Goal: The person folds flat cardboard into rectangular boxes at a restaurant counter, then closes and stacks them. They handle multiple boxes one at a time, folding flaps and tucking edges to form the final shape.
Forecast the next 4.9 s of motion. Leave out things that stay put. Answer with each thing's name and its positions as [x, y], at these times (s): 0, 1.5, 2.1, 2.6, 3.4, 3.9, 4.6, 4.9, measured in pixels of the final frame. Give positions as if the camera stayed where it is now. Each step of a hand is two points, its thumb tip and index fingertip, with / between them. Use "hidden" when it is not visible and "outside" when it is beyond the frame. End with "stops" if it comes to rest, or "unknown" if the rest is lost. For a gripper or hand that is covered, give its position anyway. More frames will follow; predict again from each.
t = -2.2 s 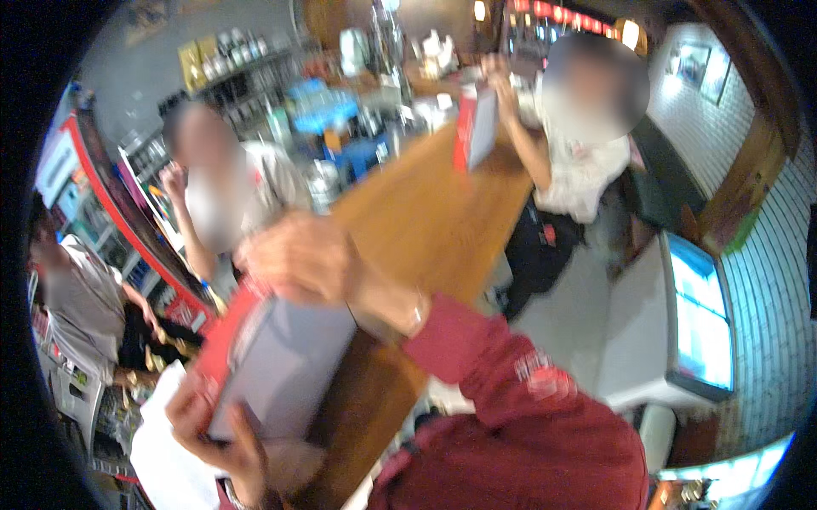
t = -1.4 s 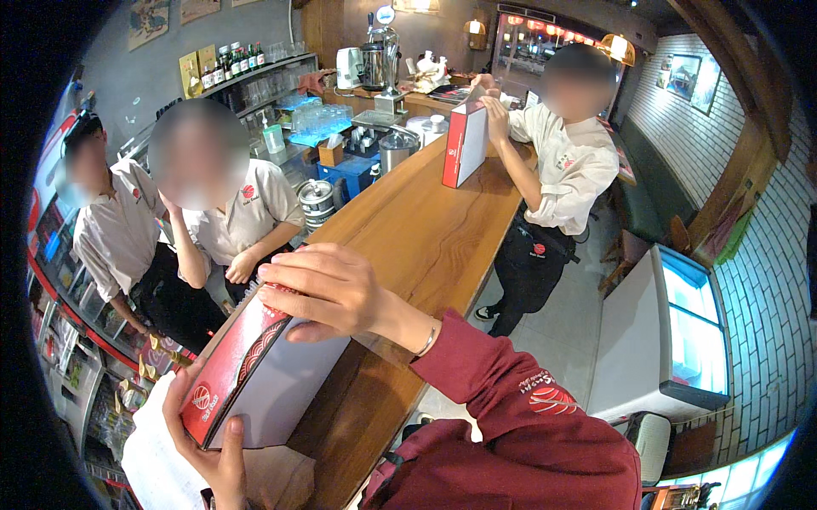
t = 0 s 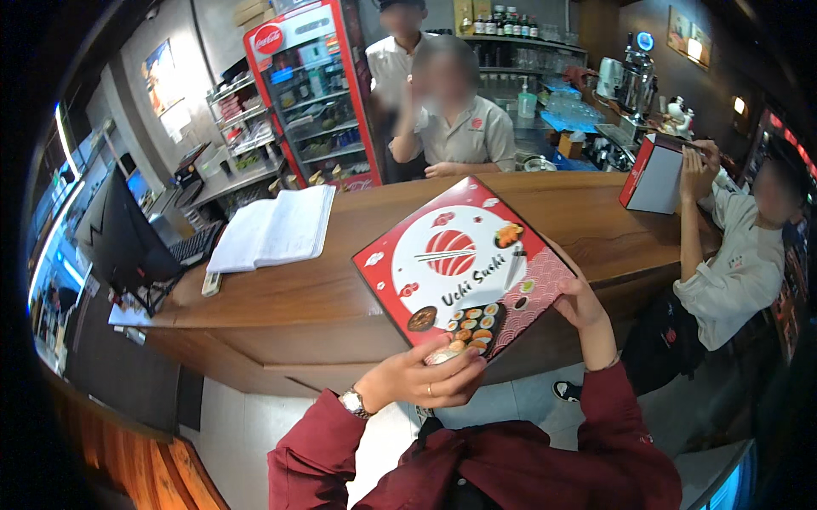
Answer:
red Uchi Sushi cardboard box: [462, 274] [490, 276] [484, 307] [474, 222] [544, 165] [539, 154] stops
red Uchi Sushi cardboard box: [654, 175] [654, 175] [654, 175] [654, 175] [654, 175] [672, 139] [630, 149] [625, 147]
left hand: [461, 377]/[469, 381] [498, 388]/[406, 388] [506, 404]/[413, 416] [503, 320]/[430, 301] [522, 214]/[521, 174] [523, 183]/[509, 159] [486, 173]/[477, 154] [611, 184]/[603, 152]
right hand: [563, 284]/[535, 241] [574, 320]/[573, 217] [556, 345]/[549, 255] [545, 265]/[526, 196] [569, 198]/[571, 176] [678, 130]/[678, 125] [645, 152]/[657, 155] [636, 150]/[646, 150]

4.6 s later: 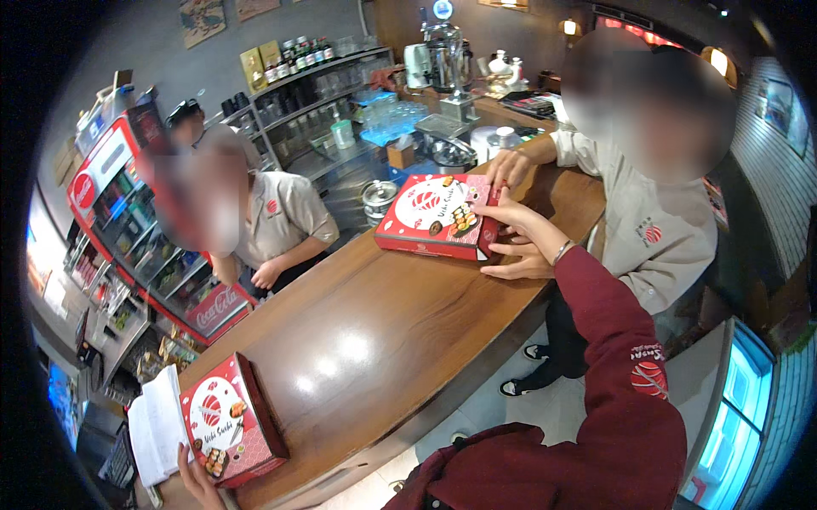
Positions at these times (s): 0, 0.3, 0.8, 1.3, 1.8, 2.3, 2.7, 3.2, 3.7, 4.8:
red Uchi Sushi cardboard box: [438, 217] [407, 251] [339, 374] [314, 410] [325, 387] [321, 406] [321, 396] [329, 391] [384, 387] [376, 382]
left hand: [202, 461]/[180, 441] [355, 430]/[307, 388] [373, 396]/[320, 388] [282, 402]/[239, 390] [290, 420]/[257, 428] [287, 429]/[257, 435] [294, 419]/[249, 420] [314, 430]/[253, 424] [406, 464]/[332, 425] [399, 450]/[327, 409]
right hand: [470, 208]/[503, 186] [440, 236]/[471, 203] [364, 353]/[388, 235] [353, 310]/[344, 279] [302, 439]/[267, 405] [355, 346]/[350, 311] [364, 296]/[344, 285] [383, 290]/[370, 285] [480, 402]/[442, 370] [454, 407]/[425, 365]

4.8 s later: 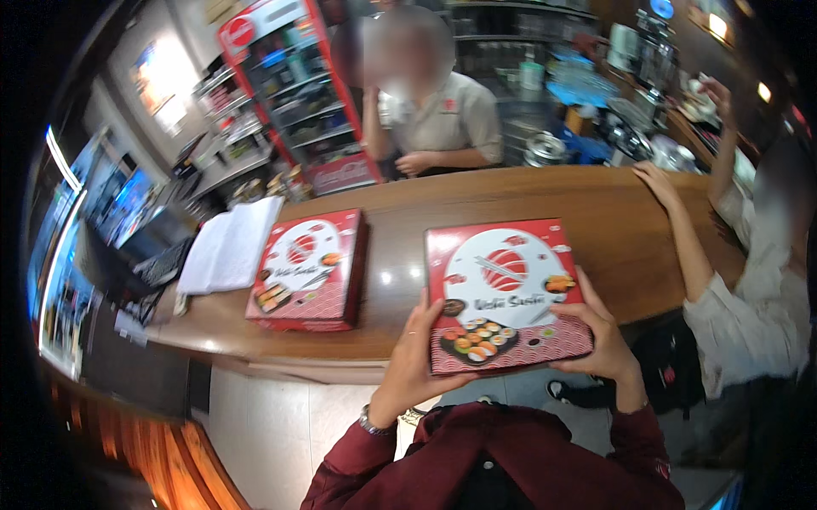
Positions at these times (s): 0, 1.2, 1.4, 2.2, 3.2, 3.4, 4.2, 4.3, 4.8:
red Uchi Sushi cardboard box: [306, 270] [307, 185] [326, 210] [295, 266] hidden hidden [140, 398] [131, 383] [122, 348]
red Uchi Sushi cardboard box: [504, 296] [305, 279] [329, 281] [310, 334] [230, 487] [207, 469] [144, 407] [136, 398] [125, 362]
left hand: [472, 376]/[436, 296] [277, 305]/[274, 280] [305, 319]/[301, 295] [295, 374]/[285, 343] [242, 503]/[250, 502] [216, 485]/[223, 484] [153, 424]/[160, 425] [144, 414]/[151, 414] [136, 380]/[139, 377]
right hand: [550, 363]/[554, 307] [355, 321]/[389, 241] [366, 325]/[383, 268] [353, 376]/[369, 301] [240, 492]/[240, 473] [215, 471]/[219, 453] [145, 403]/[147, 386] [138, 394]/[140, 375] [121, 358]/[123, 337]

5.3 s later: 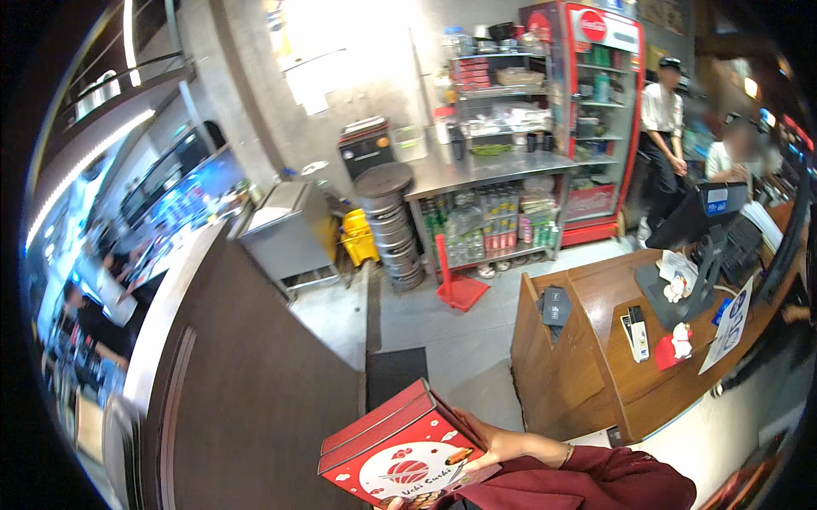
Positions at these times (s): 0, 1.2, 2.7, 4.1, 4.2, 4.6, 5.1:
red Uchi Sushi cardboard box: [377, 412] [467, 207] [519, 117] [528, 73] [528, 74] [531, 76] [517, 86]
red Uchi Sushi cardboard box: [406, 464] [448, 242] [520, 92] [508, 73] stops
left hand: [386, 488]/[381, 480] [416, 252]/[418, 246] [446, 215]/[446, 214] [483, 174]/[481, 174] [483, 162]/[482, 164] [501, 104]/[497, 87] [502, 90]/[500, 75]
right hand: [463, 472]/[448, 408] [465, 259]/[500, 239] [525, 102]/[532, 105] [506, 77]/[529, 82] [506, 78]/[530, 82] [510, 82]/[533, 81] [524, 81]/[525, 84]

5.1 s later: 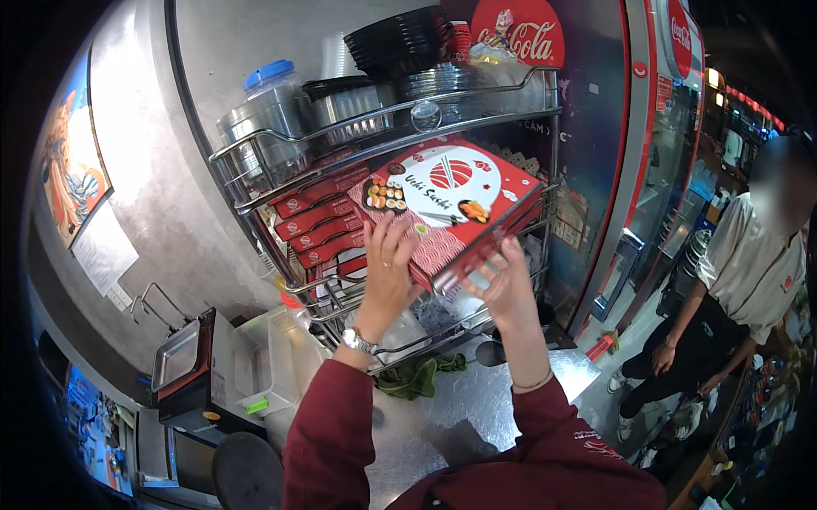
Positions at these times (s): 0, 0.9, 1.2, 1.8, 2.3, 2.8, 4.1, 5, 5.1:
red Uchi Sushi cardboard box: [483, 259] [496, 312] [482, 398] [456, 375] [456, 298] [444, 231] [467, 208] [456, 216] [458, 215]
red Uchi Sushi cardboard box: [447, 204] [447, 233] [467, 314] [417, 306] [423, 241] [431, 193] [434, 189] [434, 206] [432, 207]
beige lattice basket of packets: [523, 166] [523, 166] [465, 177] [508, 181] [628, 260] [593, 247] [472, 160] [462, 169] [461, 170]
left hand: [429, 271]/[417, 237] [406, 325]/[390, 296] [401, 378]/[391, 364] [375, 381]/[357, 352] [385, 301]/[384, 263] [410, 236]/[425, 190] [446, 207]/[422, 173] [409, 182]/[422, 191] [410, 181]/[424, 189]
right hand: [506, 241]/[502, 231] [538, 195]/[541, 170] [499, 195]/[494, 169] [589, 208]/[597, 171] [757, 310]/[762, 305] [724, 294]/[732, 287] [510, 167]/[516, 140] [485, 178]/[482, 152] [486, 177]/[483, 152]

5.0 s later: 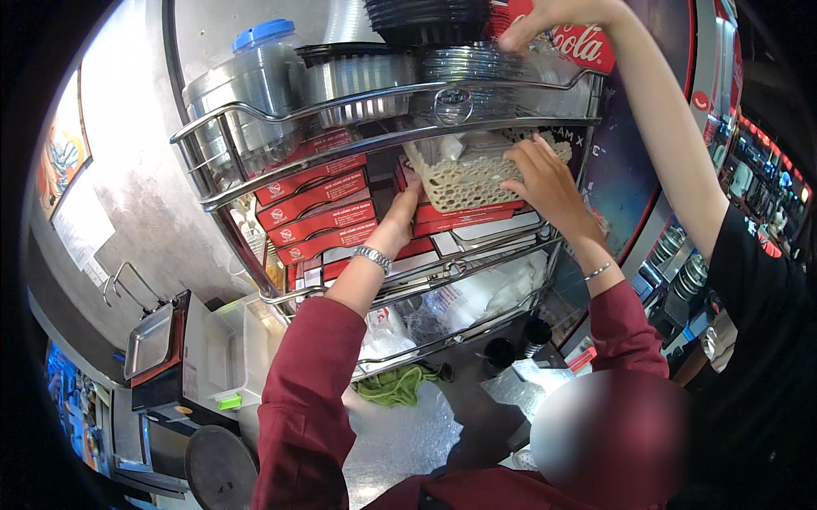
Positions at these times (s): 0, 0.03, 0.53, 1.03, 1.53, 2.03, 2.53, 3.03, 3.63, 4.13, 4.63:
red Uchi Sushi cardboard box: [462, 221] [464, 220] [495, 211] [493, 209] hidden hidden hidden [482, 203] stops
red Uchi Sushi cardboard box: [440, 210] [438, 211] [468, 203] [453, 193] hidden hidden hidden [456, 197] stops
beige lattice basket of packets: [479, 172] [478, 173] [502, 166] [502, 164] [498, 168] [498, 168] [496, 172] [488, 167] [497, 156] stops
left hand: [414, 176]/[425, 187] [415, 174]/[428, 185] [445, 171]/[465, 178] [497, 228]/[457, 186] [483, 208]/[478, 184] [482, 201]/[477, 183] [455, 209]/[462, 188] [433, 226]/[424, 212] [438, 471]/[441, 457] [416, 503]/outside outside/[400, 499]
right hand: [505, 186]/[507, 157] [507, 186]/[509, 156] [537, 177]/[539, 148] [521, 206]/[532, 196] [504, 194]/[514, 172] [509, 176]/[516, 161] [524, 207]/[537, 204] [514, 167]/[531, 150] [536, 204]/[547, 183] [388, 470]/[384, 467] outside

